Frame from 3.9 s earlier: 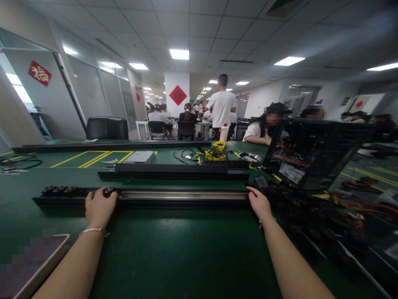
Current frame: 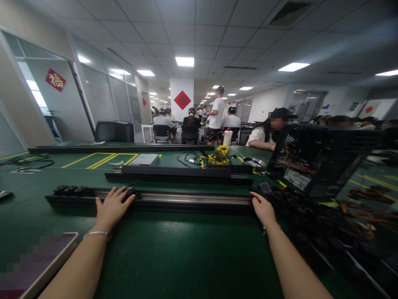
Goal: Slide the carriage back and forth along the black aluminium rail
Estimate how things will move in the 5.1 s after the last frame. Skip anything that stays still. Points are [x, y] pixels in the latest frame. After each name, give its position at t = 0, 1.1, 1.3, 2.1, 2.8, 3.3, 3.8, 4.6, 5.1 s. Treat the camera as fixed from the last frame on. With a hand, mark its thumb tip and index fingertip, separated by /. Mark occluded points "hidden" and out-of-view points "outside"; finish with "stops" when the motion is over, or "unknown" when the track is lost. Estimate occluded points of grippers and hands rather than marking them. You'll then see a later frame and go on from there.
small black rail carriage: [131, 194] [134, 193] [135, 194] [137, 194] [140, 194] [142, 195] [143, 194] [147, 194] [149, 195]
left hand: [132, 196]/[134, 193] [133, 197]/[133, 189] [133, 197]/[134, 189] [135, 197]/[136, 189] [138, 198]/[139, 190] [141, 198]/[141, 189] [141, 199]/[142, 190] [145, 199]/[144, 189] [148, 199]/[146, 189]

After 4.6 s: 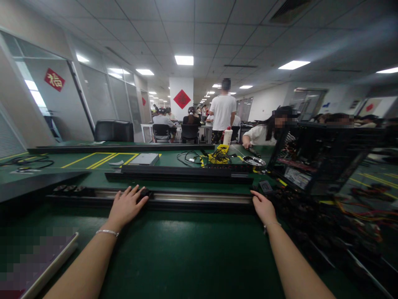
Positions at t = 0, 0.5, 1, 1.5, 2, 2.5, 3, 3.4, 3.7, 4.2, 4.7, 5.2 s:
small black rail carriage: [147, 194] [149, 194] [151, 194] [154, 194] [156, 195] [157, 194] [159, 194] [161, 195] [163, 195] [164, 196] stops
left hand: [146, 198]/[145, 188] [148, 199]/[146, 188] [151, 199]/[148, 188] [153, 200]/[152, 189] [157, 200]/[154, 189] [157, 199]/[155, 189] [159, 199]/[157, 189] [161, 200]/[158, 189] [163, 200]/[160, 189] [165, 201]/[160, 189] [166, 202]/[161, 190] [167, 202]/[164, 190]

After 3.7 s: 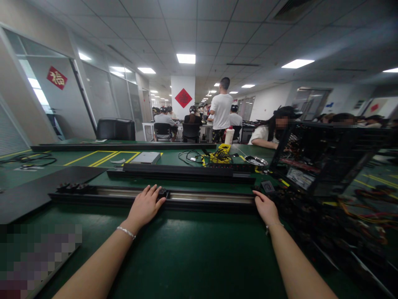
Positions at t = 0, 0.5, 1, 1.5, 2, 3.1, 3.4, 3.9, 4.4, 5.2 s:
small black rail carriage: [164, 194] [166, 195] [167, 195] [168, 195] [170, 195] [174, 195] [175, 195] [175, 195] [176, 195] [179, 195]
left hand: [164, 199]/[161, 188] [166, 200]/[162, 188] [168, 201]/[163, 188] [168, 201]/[165, 188] [170, 202]/[166, 190] [172, 207]/[171, 192] [172, 206]/[172, 192] [172, 206]/[171, 193] [172, 207]/[172, 193] [172, 209]/[175, 193]

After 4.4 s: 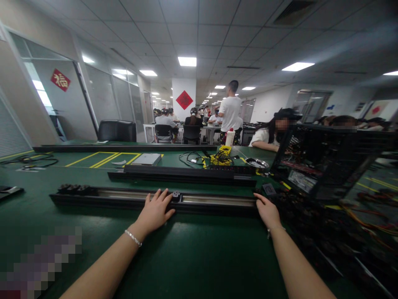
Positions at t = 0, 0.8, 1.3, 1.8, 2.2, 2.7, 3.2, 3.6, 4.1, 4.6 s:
small black rail carriage: [177, 197] [180, 197] [181, 197] [184, 198] [184, 197] [186, 197] [188, 197] stops
left hand: [172, 209]/[173, 195] [173, 211]/[175, 195] [175, 212]/[178, 196] [175, 213]/[181, 196] [177, 215]/[181, 197] [178, 215]/[183, 197] [179, 214]/[185, 197] [183, 213]/[187, 198] stops

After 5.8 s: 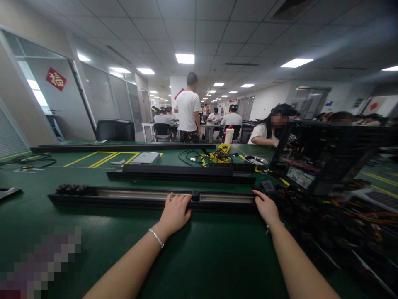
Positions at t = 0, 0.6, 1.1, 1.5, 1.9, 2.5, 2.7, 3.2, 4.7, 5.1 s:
small black rail carriage: [196, 196] [197, 196] [199, 196] [200, 196] [200, 196] [204, 195] [204, 195] [205, 196] [208, 196] [209, 196]
right hand: [257, 198]/[253, 192] [254, 194]/[251, 185] [209, 211]/[202, 200] [210, 211]/[202, 200] [210, 210]/[203, 200] [213, 207]/[206, 201] [213, 207]/[206, 202] [214, 207]/[208, 203] [217, 207]/[211, 203] [218, 207]/[213, 204]

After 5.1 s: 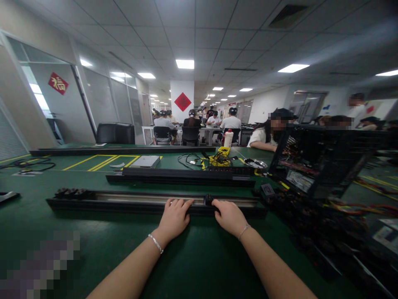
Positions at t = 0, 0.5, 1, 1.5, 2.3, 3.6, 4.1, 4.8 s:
small black rail carriage: [209, 199] [210, 200] [210, 200] [211, 200] [214, 199] [217, 200] stops
right hand: [218, 211]/[212, 207] [220, 211]/[213, 206] [220, 211]/[213, 207] [223, 212]/[214, 205] [223, 211]/[217, 207] [226, 211]/[221, 207] stops

